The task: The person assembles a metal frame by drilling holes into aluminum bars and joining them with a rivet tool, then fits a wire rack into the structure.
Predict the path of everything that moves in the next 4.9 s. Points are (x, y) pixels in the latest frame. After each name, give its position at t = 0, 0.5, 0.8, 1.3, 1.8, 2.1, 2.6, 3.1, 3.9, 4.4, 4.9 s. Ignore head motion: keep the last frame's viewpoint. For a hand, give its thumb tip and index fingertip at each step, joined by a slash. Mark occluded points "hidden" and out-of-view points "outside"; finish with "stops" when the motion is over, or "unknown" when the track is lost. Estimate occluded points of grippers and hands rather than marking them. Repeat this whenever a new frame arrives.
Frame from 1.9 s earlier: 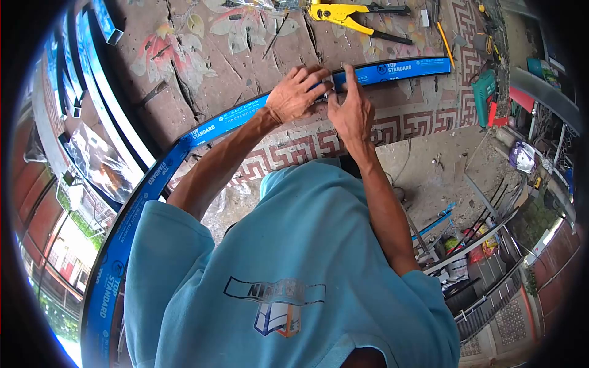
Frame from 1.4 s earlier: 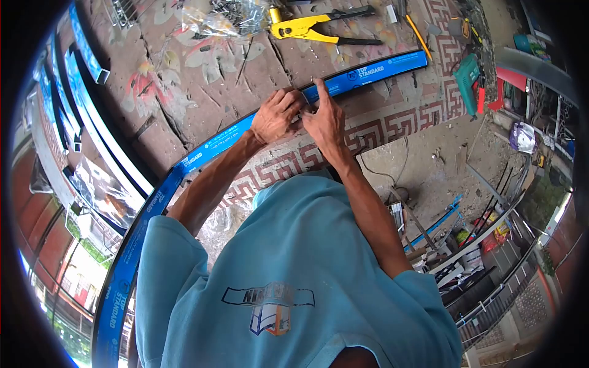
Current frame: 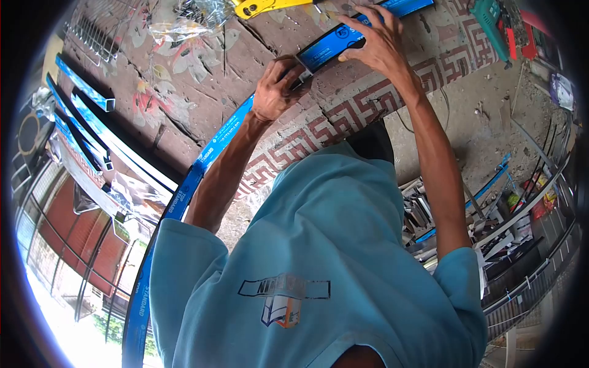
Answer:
green electric drill: (490, 20) (490, 20) (490, 20) (490, 20) (490, 20) (485, 8) (536, 117) (442, 161) (334, 130) (306, 122) (310, 128)
right hand: (344, 56)/(343, 17) (346, 57)/(346, 20) (345, 57)/(345, 18) (349, 47)/(349, 17) (473, 28)/(501, 26) (476, 21)/(497, 5) (529, 147)/(537, 114) (443, 199)/(456, 157) (353, 182)/(358, 106) (348, 178)/(319, 98) (337, 190)/(319, 107)

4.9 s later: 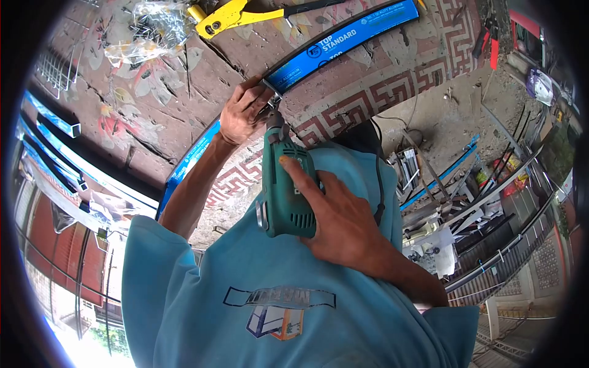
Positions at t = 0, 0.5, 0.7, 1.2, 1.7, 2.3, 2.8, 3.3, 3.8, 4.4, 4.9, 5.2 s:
green electric drill: (285, 184) (284, 178) (287, 176) (283, 173) (285, 177) (286, 173) (287, 169) (288, 167) (420, 182) (438, 44) stops
right hand: (310, 226)/(292, 160) (309, 226)/(305, 147) (312, 227)/(307, 144) (317, 220)/(302, 141) (316, 220)/(300, 146) (323, 220)/(301, 144) (321, 210)/(297, 137) (322, 214)/(304, 137) (398, 230)/(444, 163) (370, 26)/outside (155, 32)/(154, 32) (167, 42)/(174, 27)

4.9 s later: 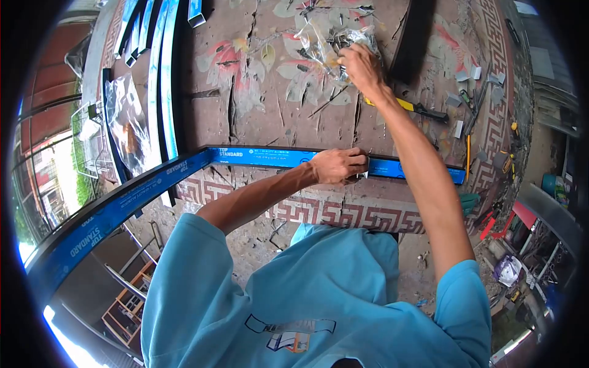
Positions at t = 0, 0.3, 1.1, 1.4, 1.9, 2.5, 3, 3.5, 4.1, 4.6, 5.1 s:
yellow hand rivet tool: (403, 105) (403, 105) (403, 105) (403, 105) (403, 105) (413, 121) (368, 220) (360, 214) (358, 209) (366, 203) (363, 200)
blue film-covered aluminum frame: (276, 157) (275, 154) (276, 152) (275, 152) (264, 154) (273, 154) stops
left hand: (352, 181)/(364, 169) (352, 182)/(363, 172) (353, 178)/(364, 168) (348, 177)/(363, 166) (348, 178)/(364, 168) (350, 180)/(364, 169) (352, 178)/(367, 168) (352, 173)/(366, 167) (353, 174)/(367, 167) (355, 174)/(370, 164) (350, 174)/(380, 155)
right hand: (344, 58)/(341, 56) (377, 85)/(381, 82) (367, 181)/(382, 166) (357, 175)/(376, 156) (484, 204)/(486, 202) (421, 142)/(429, 138) (358, 231)/(378, 226) (358, 222)/(359, 227) (352, 216)/(358, 223) (354, 213)/(360, 219) (348, 205)/(352, 212)

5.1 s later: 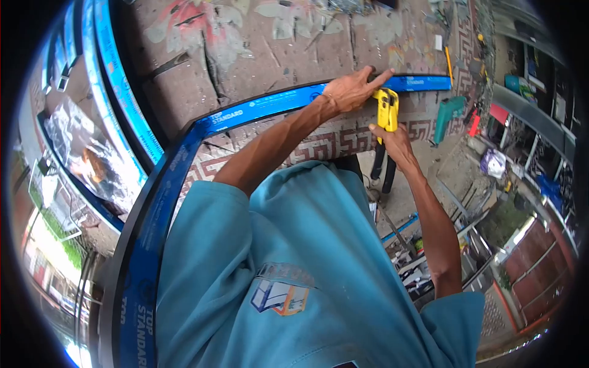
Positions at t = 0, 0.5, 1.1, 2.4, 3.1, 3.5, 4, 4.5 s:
yellow hand rivet tool: (387, 118) (393, 121) (386, 121) (381, 218) (469, 103) stops
left hand: (362, 97)/(391, 73) (389, 155)/(392, 158) (380, 156)/(376, 161) (369, 100)/(371, 75) (368, 97)/(373, 75) (368, 91)/(368, 74) (366, 90)/(373, 70) (364, 88)/(372, 70)
right hand: (371, 127)/(376, 133) (389, 141)/(397, 125) (370, 136)/(374, 127) (380, 214)/(379, 216) (387, 93)/(389, 100) (375, 87)/(379, 93) stops

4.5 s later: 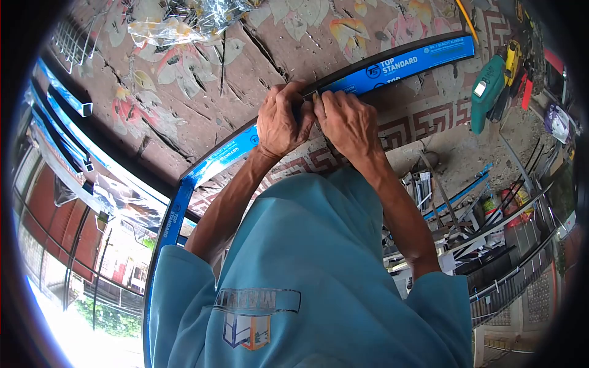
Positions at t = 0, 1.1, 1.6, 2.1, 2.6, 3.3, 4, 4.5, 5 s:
green electric drill: (487, 87) (490, 88) (509, 102) (361, 217) (354, 194) (334, 194) (322, 194) stops
small silver metal bracket: (311, 98) (313, 103) (316, 104) stops
left hand: (306, 106)/(300, 83) (320, 117)/(311, 89) (317, 122)/(300, 90) (313, 122)/(305, 87) (314, 125)/(304, 95) stops
right hand: (316, 100)/(330, 107) (471, 101)/(505, 94) (498, 122)/(526, 109) (366, 258)/(397, 208) (364, 245)/(389, 184) (334, 236)/(368, 188) (342, 236)/(353, 181) (351, 245)/(346, 181) (353, 250)/(346, 177)

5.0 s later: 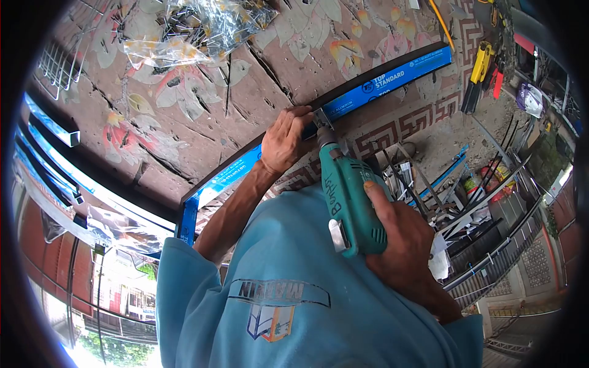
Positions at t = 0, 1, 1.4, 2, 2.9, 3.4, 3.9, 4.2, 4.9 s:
green electric drill: (352, 201) (348, 185) (348, 189) (440, 215) (490, 54) (478, 65) stops
blue film-covered aluminum frame: (232, 172) (232, 171) (232, 173) (235, 177) (240, 179) (229, 187) (226, 180) stops
small silver metal bracket: (321, 120) (322, 119) (322, 120) (319, 117) (310, 105) (323, 105) (323, 103) (319, 110) (318, 121)
left hand: (314, 139)/(310, 115) (312, 138)/(311, 116) (312, 130)/(310, 117) (322, 137)/(311, 111) (318, 130)/(308, 104) (309, 143)/(300, 106) (304, 142)/(295, 99) stops
right hand: (374, 241)/(369, 185) (372, 229)/(363, 160) (369, 233)/(362, 168) (436, 255)/(466, 206) (466, 63)/(491, 48) (311, 136)/(325, 96) (313, 128)/(314, 103) (321, 133)/(309, 109) (328, 167)/(309, 159)

